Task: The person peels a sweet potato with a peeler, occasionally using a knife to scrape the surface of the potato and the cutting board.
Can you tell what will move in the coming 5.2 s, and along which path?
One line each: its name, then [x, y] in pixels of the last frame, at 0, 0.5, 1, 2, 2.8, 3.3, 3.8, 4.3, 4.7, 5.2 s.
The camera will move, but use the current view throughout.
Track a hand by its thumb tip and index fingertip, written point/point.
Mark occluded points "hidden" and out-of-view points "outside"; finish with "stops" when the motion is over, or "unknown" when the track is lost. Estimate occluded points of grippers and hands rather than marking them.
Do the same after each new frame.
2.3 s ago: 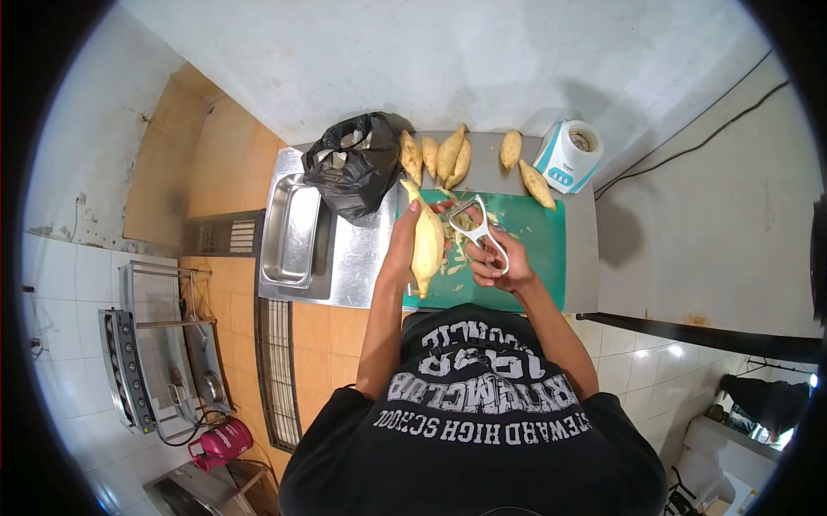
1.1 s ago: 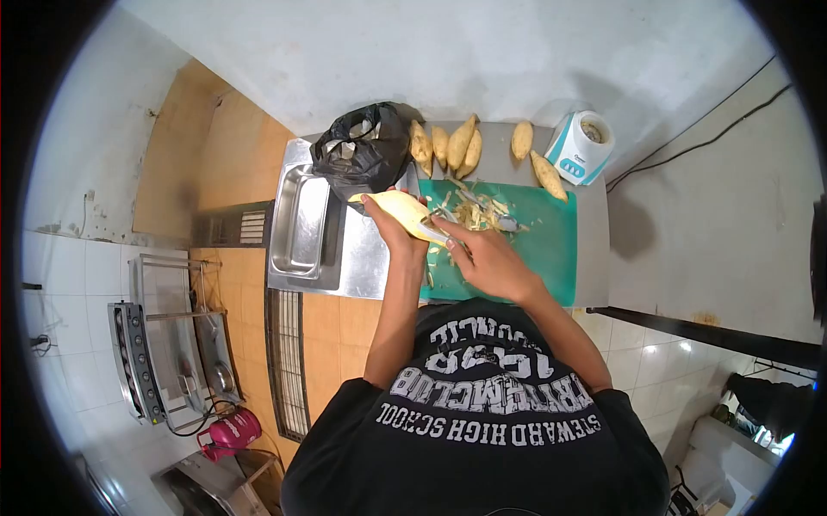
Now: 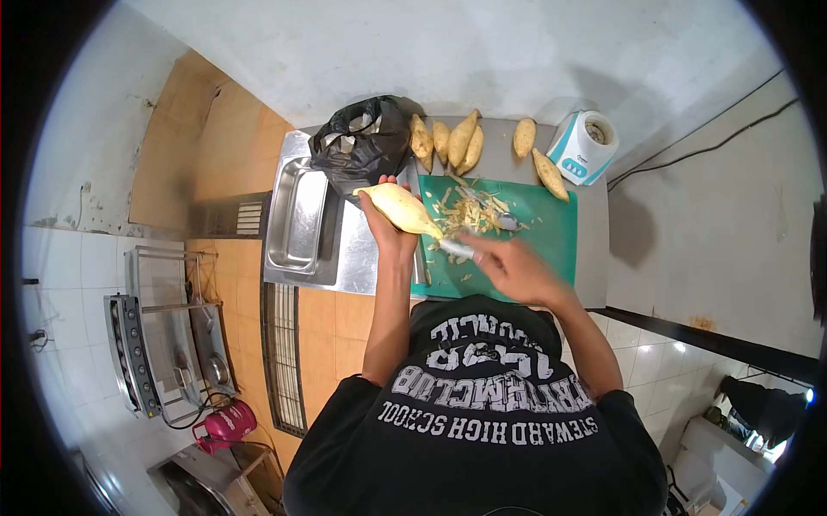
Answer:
peeled yellow sweet potato: [402, 209] [407, 211] [416, 207] [408, 212] [404, 214] [400, 208] [408, 201] [411, 202] [421, 204] [436, 204]
white Y-shaped peeler: [461, 249] [451, 246] [445, 220] [459, 255] [472, 262] [451, 251] [429, 222] [449, 214] [439, 233] [479, 214]
left hand: [357, 188]/[384, 175] [366, 190]/[389, 177] [382, 177]/[402, 174] [372, 184]/[392, 180] [377, 189]/[391, 187] [368, 185]/[393, 179] [380, 180]/[405, 174] [379, 180]/[406, 174] [393, 181]/[421, 176] [412, 183]/[423, 177]
right hand: [481, 258]/[464, 237] [463, 253]/[448, 230] [454, 229]/[440, 200] [473, 263]/[457, 242] [487, 269]/[471, 249] [465, 262]/[449, 240] [442, 231]/[427, 205] [461, 223]/[446, 199] [454, 243]/[439, 220] [487, 221]/[481, 198]

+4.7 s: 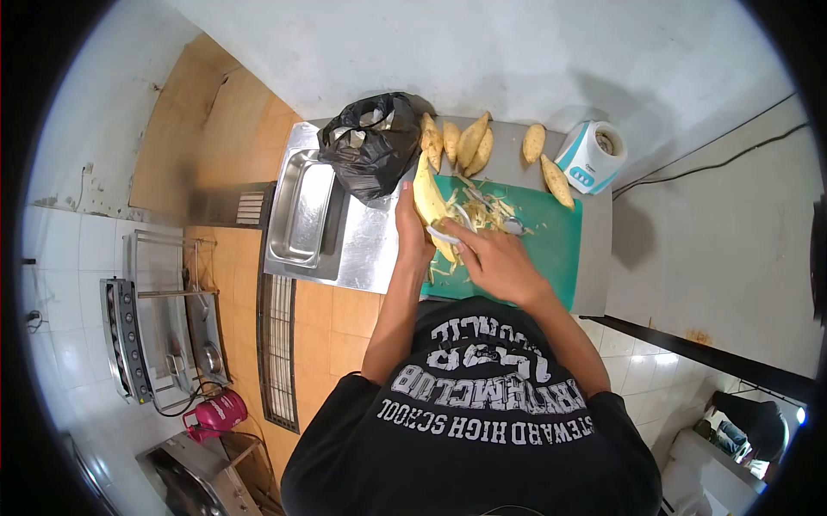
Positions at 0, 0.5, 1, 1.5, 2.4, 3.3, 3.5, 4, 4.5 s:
peeled yellow sweet potato: [430, 204] [445, 205] [457, 220] [497, 216] [455, 207] [426, 205] [431, 208] [440, 215] [453, 219]
white Y-shaped peeler: [448, 235] [489, 218] [525, 238] [529, 246] stops
left hand: [404, 179]/[431, 176] [422, 182]/[434, 177] [446, 196]/[453, 194] [458, 208]/[459, 214] [432, 191]/[452, 185] [403, 193]/[418, 188] [409, 195]/[421, 191] [425, 196]/[432, 197] [427, 229]/[439, 210]
right hand: [463, 245]/[449, 222] [496, 225]/[491, 201] [526, 245]/[538, 222] [491, 237]/[498, 214] [515, 218]/[509, 211] [493, 218]/[489, 215] [483, 217]/[481, 220] [485, 216]/[484, 227] [505, 213]/[500, 225]

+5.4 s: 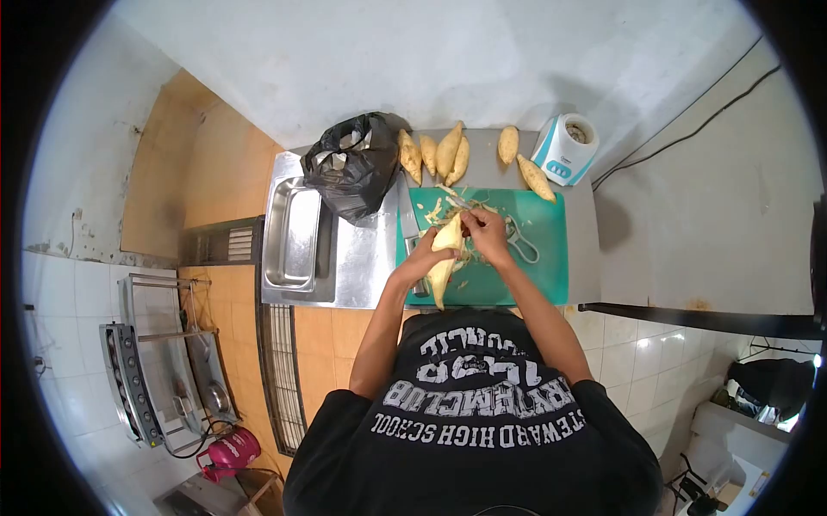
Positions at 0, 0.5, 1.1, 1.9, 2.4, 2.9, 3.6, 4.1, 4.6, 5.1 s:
peeled yellow sweet potato: [446, 254] [437, 252] [410, 250] [377, 276] [388, 269] [397, 263] [374, 278] [353, 288] [375, 267] [407, 277]
metal spoon: [470, 209] [470, 209] [470, 209] [463, 210] [455, 187] [525, 223] [450, 250] [379, 231] stops
left hand: [458, 249]/[450, 229] [444, 236]/[447, 232] [412, 226]/[418, 232] [369, 256]/[381, 262] [383, 246]/[392, 251] [393, 241]/[399, 244] [362, 256]/[368, 258] [337, 268]/[347, 270] [369, 245]/[373, 245] [401, 261]/[420, 246]
right hand: [462, 212]/[460, 213] [456, 210]/[456, 217] [469, 224]/[469, 219] [447, 225]/[451, 218] [458, 185]/[465, 182] [537, 231]/[535, 226] [451, 246]/[449, 245] [370, 264]/[375, 258] [419, 254]/[418, 223] [434, 264]/[441, 240]

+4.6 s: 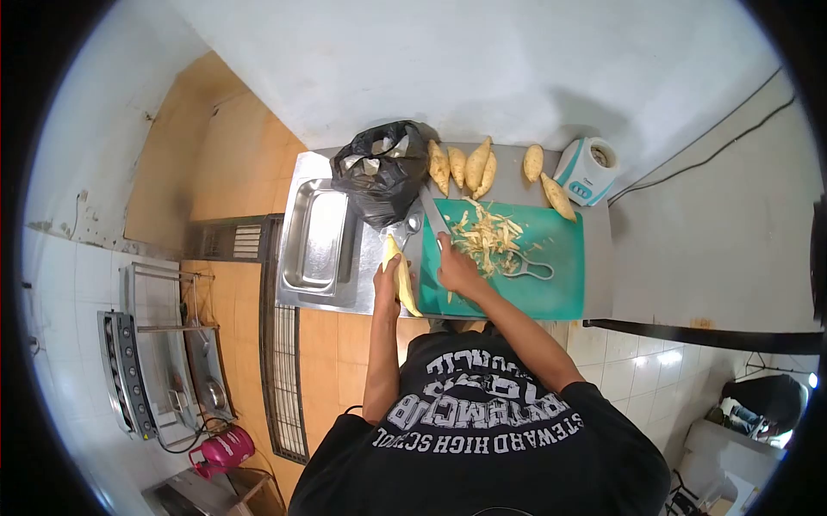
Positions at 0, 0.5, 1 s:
peeled yellow sweet potato: [401, 275] [436, 286] [451, 280]
large kitchen knife: [441, 232] [458, 237] [451, 242]
left hand: [398, 253]/[399, 253] [433, 271]/[448, 257] [457, 266]/[458, 255]
right hand: [444, 264]/[445, 233] [462, 275]/[470, 252] [522, 266]/[530, 247]

